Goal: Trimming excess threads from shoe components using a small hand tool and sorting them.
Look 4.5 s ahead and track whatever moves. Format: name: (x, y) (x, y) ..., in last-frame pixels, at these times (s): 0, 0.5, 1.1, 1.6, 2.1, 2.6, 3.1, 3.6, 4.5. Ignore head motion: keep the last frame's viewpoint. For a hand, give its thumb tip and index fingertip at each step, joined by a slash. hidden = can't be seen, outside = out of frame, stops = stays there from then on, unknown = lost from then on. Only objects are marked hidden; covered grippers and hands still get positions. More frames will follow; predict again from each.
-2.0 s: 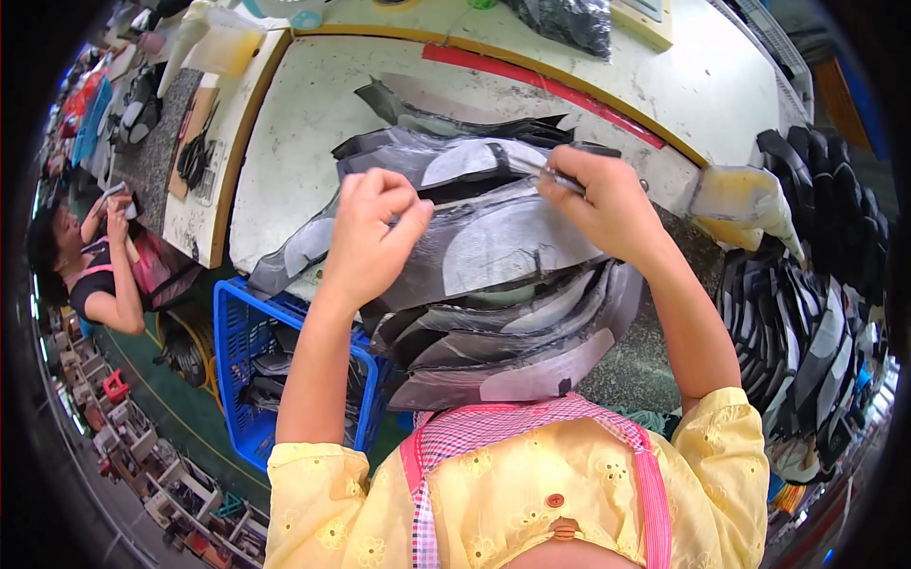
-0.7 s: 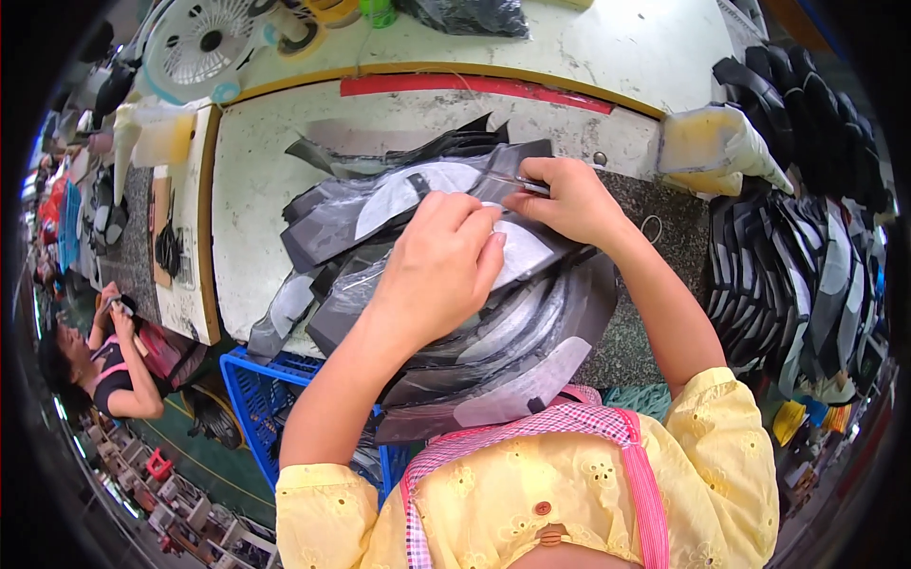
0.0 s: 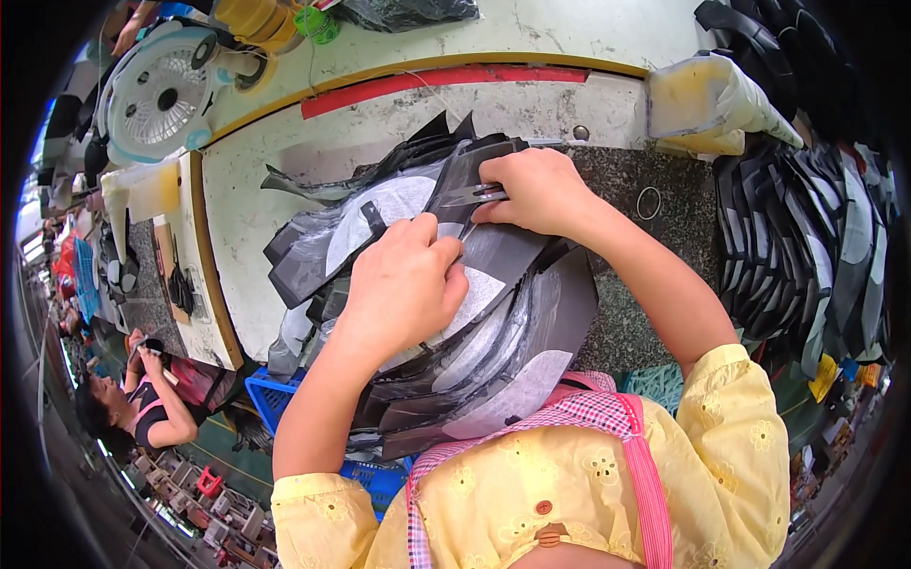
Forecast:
metal thread snips: (477, 196) (555, 198) (541, 195) (548, 175) (558, 147) (736, 279) (553, 332) (516, 307) hidden
grey and black shoe upper: (467, 284) (445, 276) (445, 276) (445, 276) (445, 276) (420, 272) (392, 259) (303, 265) (307, 305)
white string: (465, 232) (505, 162) (517, 156) (507, 140) (525, 171) (673, 196) (520, 253) (521, 225) (444, 233)
left hand: (454, 271)/(445, 262) (489, 180)/(472, 180) (500, 184)/(482, 175) (496, 169)/(484, 167) (503, 177)/(491, 192) (519, 237)/(500, 233) (470, 256)/(467, 232) (241, 307)/(233, 291) (228, 370)/(215, 351)
right hand: (482, 218)/(502, 195) (537, 210)/(551, 166) (545, 203)/(550, 185) (523, 186)/(531, 178) (546, 190)/(509, 149) (730, 275)/(731, 275) (533, 318)/(537, 319) (504, 305)/(499, 304) (438, 271)/(416, 253)

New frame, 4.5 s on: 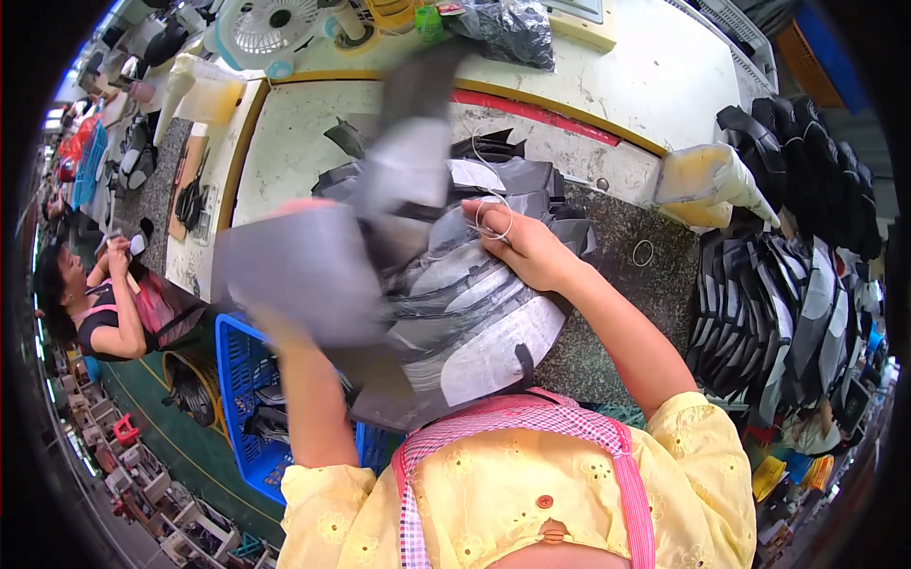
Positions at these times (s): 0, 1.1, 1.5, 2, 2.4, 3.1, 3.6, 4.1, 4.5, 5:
metal thread snips: hidden hidden (599, 285) hidden hidden hidden hidden (624, 180) (609, 370) hidden
grey and black shoe upper: (349, 235) (422, 189) (416, 289) (218, 327) (243, 279) hidden hidden hidden hidden hidden
grey and black shoe upper: (484, 361) (461, 327) (442, 380) (439, 363) (459, 350) (532, 436) (511, 383) (495, 327) (502, 351) (502, 351)
white string: (492, 213) (596, 292) (588, 304) (578, 319) (583, 297) (690, 330) (617, 240) (596, 198) (617, 310) (542, 338)
left hand: (258, 250)/(247, 233) (296, 273)/(322, 231) (278, 359)/(280, 323) (157, 346)/(165, 331) (247, 287)/(241, 272) (470, 489)/(458, 441) (468, 414)/(449, 398) (430, 329)/(395, 326) (535, 400)/(509, 339) (457, 403)/(447, 416)
right hand: (477, 243)/(464, 223) (564, 319)/(570, 312) (567, 314)/(561, 308) (548, 384)/(561, 376) (584, 351)/(591, 345) (688, 400)/(696, 384) (608, 285)/(610, 278) (609, 202)/(611, 204) (580, 353)/(581, 351) (571, 326)/(552, 322)

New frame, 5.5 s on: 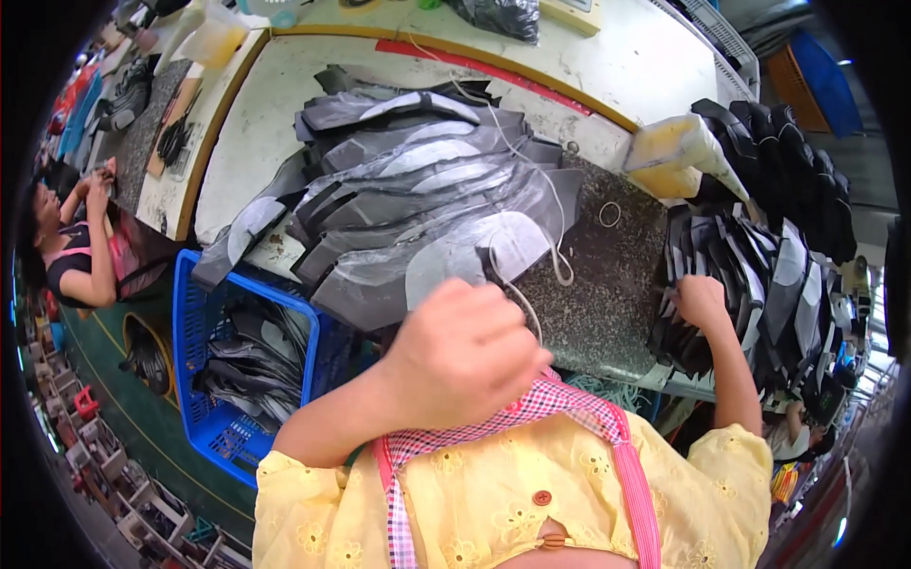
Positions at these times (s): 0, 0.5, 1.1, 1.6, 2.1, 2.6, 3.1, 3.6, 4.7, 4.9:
metal thread snips: hidden hidden (588, 209) (579, 186) (595, 182) (528, 173) (561, 212) (552, 200) (630, 236) (576, 283)
grey and black shoe upper: (470, 260) (470, 260) (470, 260) (462, 261) (497, 248) (505, 242) (480, 257) (480, 257) (478, 231) (485, 208)
white string: (555, 249) (539, 223) (529, 220) (526, 201) (553, 198) (517, 180) (539, 166) (533, 170) (591, 190) (545, 207)
left hand: (533, 356)/(495, 362) (462, 374)/(438, 382) (382, 255)/(363, 277) (370, 253)/(343, 273) (508, 257)/(516, 220) (508, 248)/(509, 212) (524, 176)/(516, 160) (552, 165)/(534, 157) (525, 246)/(538, 221) (480, 195)/(472, 182)
right hand: (669, 303)/(674, 295) (547, 322)/(505, 289) (550, 217)/(563, 221) (545, 193)/(554, 196) (565, 204)/(575, 205) (524, 180)/(538, 170) (551, 229)/(568, 194) (551, 208)/(557, 194) (613, 218)/(614, 222) (553, 236)/(565, 236)

